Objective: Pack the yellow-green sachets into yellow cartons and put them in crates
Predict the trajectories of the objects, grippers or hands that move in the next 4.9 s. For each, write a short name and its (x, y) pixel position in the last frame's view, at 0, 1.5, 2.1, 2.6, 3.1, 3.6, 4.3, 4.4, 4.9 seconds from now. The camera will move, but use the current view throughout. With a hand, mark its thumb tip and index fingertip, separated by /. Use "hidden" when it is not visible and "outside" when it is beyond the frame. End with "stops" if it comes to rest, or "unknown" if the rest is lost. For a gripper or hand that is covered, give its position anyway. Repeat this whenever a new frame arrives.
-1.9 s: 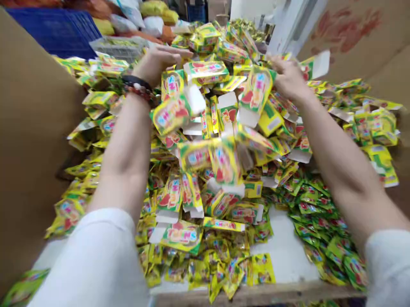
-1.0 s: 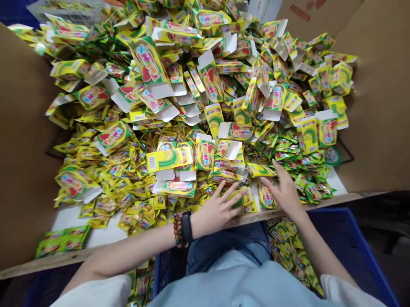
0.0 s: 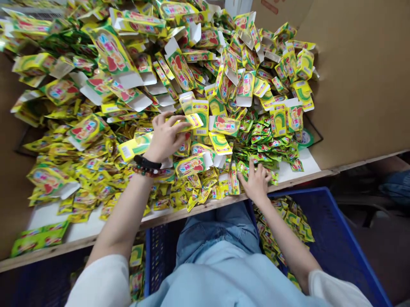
yellow watermelon-print carton: (234, 182) (234, 182) (232, 179) (223, 198) (228, 201) (223, 200) (223, 204) (225, 206) hidden
yellow watermelon-print carton: (188, 123) (180, 134) stops
bunch of yellow-green sachets: (256, 174) (236, 204) (256, 181) (240, 190) hidden hidden hidden hidden hidden
left hand: (185, 134)/(192, 127) (239, 204)/(236, 194) (236, 186)/(225, 174) (223, 207)/(226, 184) (232, 205)/(227, 186) (233, 204)/(224, 187) (231, 206)/(225, 189) (233, 209)/(226, 191) (217, 191)/(215, 185)
right hand: (240, 172)/(251, 158) (238, 202)/(234, 189) (264, 180)/(264, 174) (240, 186)/(238, 179) (230, 194)/(222, 184) (224, 200)/(217, 189) (225, 204)/(219, 195) (227, 204)/(220, 194) (263, 196)/(261, 189)

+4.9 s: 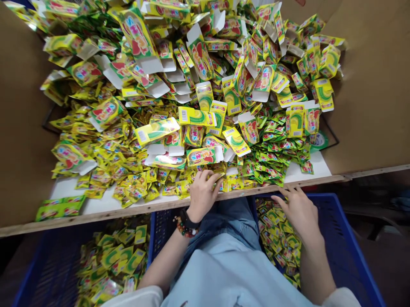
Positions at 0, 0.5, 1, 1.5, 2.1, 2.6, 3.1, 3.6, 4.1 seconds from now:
yellow watermelon-print carton: (202, 156) (202, 156) (202, 156) (209, 162) (229, 184) (232, 189) (227, 187) (224, 184) hidden
bunch of yellow-green sachets: hidden (247, 169) (231, 173) (241, 166) (235, 174) hidden hidden hidden hidden
left hand: (225, 181)/(223, 176) (217, 169)/(218, 170) (224, 170)/(225, 170) (208, 169)/(211, 154) (234, 186)/(228, 172) (236, 191)/(230, 178) (230, 187)/(226, 171) (228, 188)/(225, 174) (199, 171)/(203, 166)
right hand: (269, 192)/(268, 185) (248, 169)/(247, 171) (232, 175)/(232, 167) (243, 166)/(243, 163) (236, 177)/(231, 168) (231, 183)/(231, 166) (225, 182)/(223, 173) (221, 193)/(214, 181) (256, 177)/(254, 171)

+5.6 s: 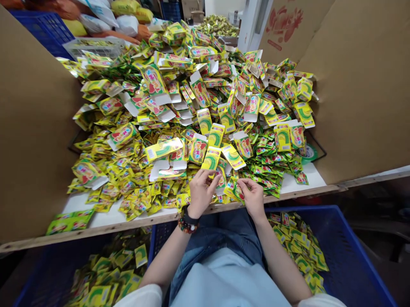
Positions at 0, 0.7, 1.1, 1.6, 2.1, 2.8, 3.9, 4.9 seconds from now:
yellow watermelon-print carton: (211, 159) (211, 159) (211, 159) (211, 159) (212, 164) (230, 197) (229, 200) (227, 201)
bunch of yellow-green sachets: (238, 188) (226, 185) (227, 183) (235, 188) (248, 178) (239, 190) hidden hidden
left hand: (222, 178)/(219, 178) (229, 185)/(219, 192) (221, 185)/(219, 181) (224, 180)/(223, 181) (212, 177)/(213, 162) (233, 204)/(230, 185) (235, 206)/(227, 190) (235, 212)/(229, 191)
right hand: (239, 180)/(236, 183) (233, 195)/(220, 189) (227, 188)/(227, 193) (237, 187)/(236, 184) (248, 180)/(250, 176) (241, 184)/(233, 184) (232, 195)/(238, 174) (239, 208)/(231, 196)

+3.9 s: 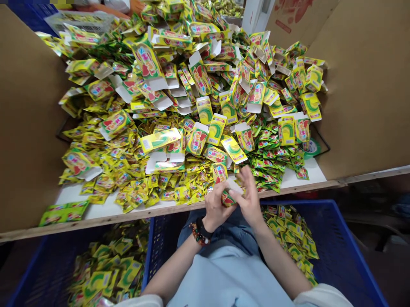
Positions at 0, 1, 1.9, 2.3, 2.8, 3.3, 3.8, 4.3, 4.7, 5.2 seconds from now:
yellow watermelon-print carton: (234, 150) (234, 150) (234, 150) (234, 150) (234, 150) (234, 150) (233, 144) (233, 180) (232, 189) (230, 195)
bunch of yellow-green sachets: hidden hidden (251, 175) (235, 192) (240, 185) (241, 185) (272, 175) (243, 178) hidden hidden
left hand: (234, 201)/(227, 185) (234, 206)/(228, 185) (218, 175)/(216, 172) (226, 177)/(225, 176) (234, 185)/(235, 186) (238, 184)/(239, 185) (228, 151)/(235, 140) (235, 189)/(232, 171) (238, 194)/(235, 178) (237, 199)/(227, 188)
right hand: (232, 190)/(239, 169) (239, 203)/(231, 191) (256, 176)/(251, 171) (230, 184)/(233, 194) (254, 172)/(248, 183) (240, 188)/(237, 183) (271, 173)/(272, 174) (244, 174)/(242, 173) (235, 181)/(230, 178) (235, 189)/(241, 169)

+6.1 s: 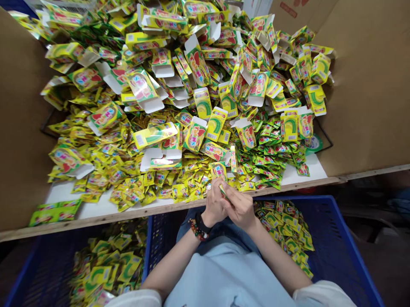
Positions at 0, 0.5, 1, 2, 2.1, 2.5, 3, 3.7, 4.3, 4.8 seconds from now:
yellow watermelon-print carton: (218, 171) (218, 171) (218, 171) (218, 171) (221, 172) (227, 178) (233, 188) (233, 192) (232, 193) (230, 193)
bunch of yellow-green sachets: hidden hidden (253, 163) (231, 176) (237, 177) (258, 176) (247, 182) hidden hidden hidden
left hand: (228, 194)/(227, 181) (212, 181)/(216, 176) (205, 163)/(206, 164) (229, 175)/(229, 174) (224, 176)/(228, 171) (217, 178)/(231, 175) (230, 193)/(230, 176) (236, 198)/(230, 183) (236, 197)/(231, 179) (234, 197)/(233, 182)
right hand: (221, 199)/(216, 185) (267, 194)/(262, 191) (251, 163)/(246, 160) (232, 179)/(228, 176) (241, 176)/(238, 176) (260, 178)/(260, 173) (250, 183)/(243, 181) (238, 188)/(244, 168) (230, 188)/(226, 181) (231, 198)/(225, 188)

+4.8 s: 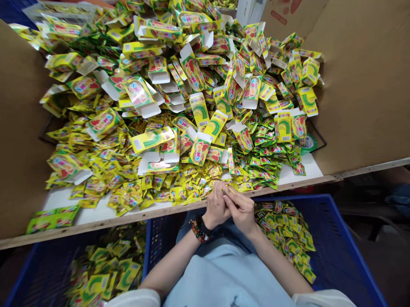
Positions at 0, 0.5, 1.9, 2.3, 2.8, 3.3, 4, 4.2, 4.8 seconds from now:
yellow watermelon-print carton: (231, 160) (231, 160) (231, 161) (226, 179) (227, 192) (222, 194) stops
bunch of yellow-green sachets: hidden (257, 170) (268, 176) (259, 171) (233, 180) (224, 183) hidden hidden hidden
left hand: (231, 199)/(231, 184) (215, 177)/(214, 176) (232, 169)/(229, 168) (228, 188)/(224, 166) (231, 194)/(224, 178) (226, 195)/(219, 181) (230, 199)/(222, 185) (228, 198)/(224, 182) (227, 200)/(225, 186)
right hand: (228, 200)/(223, 190) (258, 179)/(249, 171) (268, 177)/(268, 174) (257, 173)/(256, 166) (235, 177)/(229, 169) (226, 186)/(221, 180) (222, 198)/(215, 185) (224, 194)/(219, 184) (225, 201)/(219, 190)

